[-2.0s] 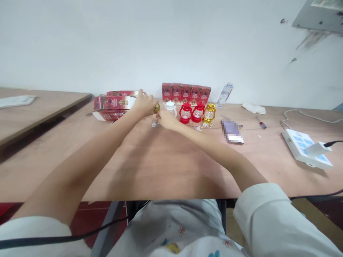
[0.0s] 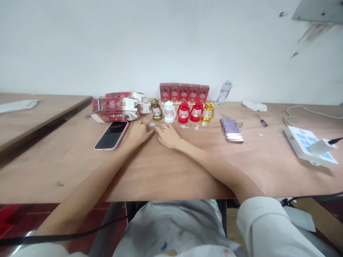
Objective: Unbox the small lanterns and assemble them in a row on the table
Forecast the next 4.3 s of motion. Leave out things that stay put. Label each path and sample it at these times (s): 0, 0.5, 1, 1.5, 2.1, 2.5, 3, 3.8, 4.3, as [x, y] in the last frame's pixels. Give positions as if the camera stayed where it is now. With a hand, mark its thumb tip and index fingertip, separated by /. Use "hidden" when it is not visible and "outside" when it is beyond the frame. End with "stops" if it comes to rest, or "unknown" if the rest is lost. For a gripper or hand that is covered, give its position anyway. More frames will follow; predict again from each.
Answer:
red lantern box: [165, 92] [165, 92] [165, 92] [165, 92] [165, 92] [164, 93] [162, 93] [173, 134] [172, 132]
left hand: [154, 130]/[147, 128] [154, 128]/[149, 128] [155, 127]/[149, 126] [155, 128]/[151, 128] [154, 125]/[149, 121] [158, 131]/[159, 127] [159, 131]/[161, 129] [170, 133]/[165, 127] [167, 130]/[160, 125]
right hand: [159, 137]/[157, 132] [159, 136]/[157, 133] [160, 136]/[158, 131] [160, 135]/[158, 130] [162, 121]/[157, 118] [163, 86]/[161, 78] [157, 94]/[161, 82] [203, 128]/[193, 125] [191, 135]/[193, 141]

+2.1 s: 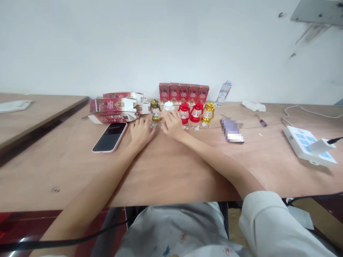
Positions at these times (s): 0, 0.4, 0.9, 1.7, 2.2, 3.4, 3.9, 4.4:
red lantern box: [164, 92] [163, 93] [161, 93] [173, 135] [172, 133] hidden [166, 132] [164, 134]
left hand: [153, 126]/[148, 122] [157, 131]/[158, 128] [158, 132]/[160, 130] [171, 134]/[165, 127] [167, 131]/[160, 126] unknown
right hand: [162, 121]/[157, 118] [162, 86]/[160, 77] [156, 93]/[160, 82] [203, 128]/[193, 126] [191, 135]/[193, 142] [223, 118]/[221, 119] [184, 151]/[184, 141] [177, 153]/[185, 140]

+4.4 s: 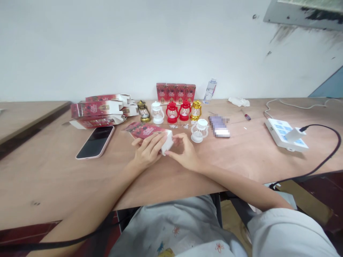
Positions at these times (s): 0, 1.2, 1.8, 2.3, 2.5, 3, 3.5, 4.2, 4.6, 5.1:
red lantern box: [151, 135] [150, 135] [151, 133] [83, 125] [81, 140] [83, 141] [79, 141] stops
white mini lantern: [199, 131] [199, 131] [199, 131] [199, 131] [196, 129] [183, 135] [177, 138] [160, 133] [162, 138] [164, 140]
left hand: [165, 149]/[165, 138] [160, 141]/[165, 132] [154, 136]/[159, 130] [89, 127]/[93, 118] [82, 151]/[94, 132] [96, 140]/[97, 140] [177, 147]/[172, 132] [154, 130]/[153, 129] [155, 131]/[154, 135] [156, 132]/[155, 136]
right hand: [165, 153]/[173, 139] [175, 142]/[176, 144] [185, 136]/[176, 143] [190, 128]/[191, 118] [193, 132]/[193, 120] [179, 135]/[185, 120] unknown

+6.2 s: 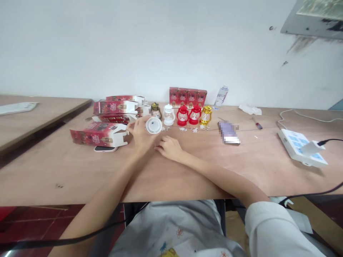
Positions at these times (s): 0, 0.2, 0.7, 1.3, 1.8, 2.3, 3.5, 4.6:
white mini lantern: [152, 126] [154, 128] [158, 133] [149, 126] [150, 127] [154, 129] [153, 128] [156, 132]
left hand: [159, 126]/[152, 118] [161, 129]/[157, 122] [165, 134]/[166, 129] [155, 127]/[156, 121] [153, 128]/[156, 121] [159, 131]/[163, 126] [158, 129]/[158, 124] [161, 132]/[165, 129]
right hand: [155, 147]/[158, 148] [161, 139]/[162, 140] [167, 134]/[166, 136] [159, 137]/[157, 139] [158, 137]/[157, 140] [161, 133]/[160, 134] [158, 139]/[160, 142] [165, 133]/[165, 135]

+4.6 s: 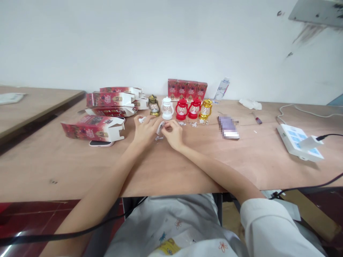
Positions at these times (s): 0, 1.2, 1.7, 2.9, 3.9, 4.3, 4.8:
left hand: [159, 126]/[164, 123] [157, 127]/[164, 120] [158, 126]/[164, 121] [160, 127]/[164, 123] [159, 126]/[161, 122] [159, 126]/[157, 120] [156, 124]/[156, 119]

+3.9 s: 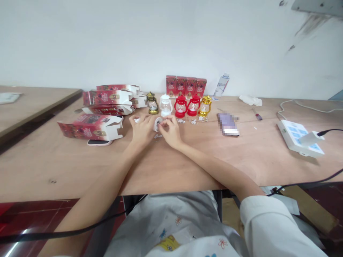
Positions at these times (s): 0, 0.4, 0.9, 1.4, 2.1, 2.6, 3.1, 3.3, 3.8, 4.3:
white mini lantern: [153, 124] [151, 121] [149, 121] [147, 110] [124, 111] [139, 117] [148, 117] [150, 117] stops
left hand: [158, 124]/[160, 120] [157, 123]/[155, 118] [154, 122]/[154, 117] [155, 120]/[161, 118] [143, 115]/[140, 108] [147, 122]/[155, 116] [154, 125]/[162, 124] [152, 124]/[161, 118] [143, 116]/[138, 107] [137, 111]/[131, 104]
right hand: [159, 125]/[160, 126] [161, 122]/[162, 124] [160, 128]/[159, 130] [158, 124]/[157, 123] [157, 132]/[154, 132] [164, 125]/[158, 125] [154, 133]/[155, 118] [150, 130]/[154, 119] [154, 130]/[153, 119] [171, 107]/[166, 110]

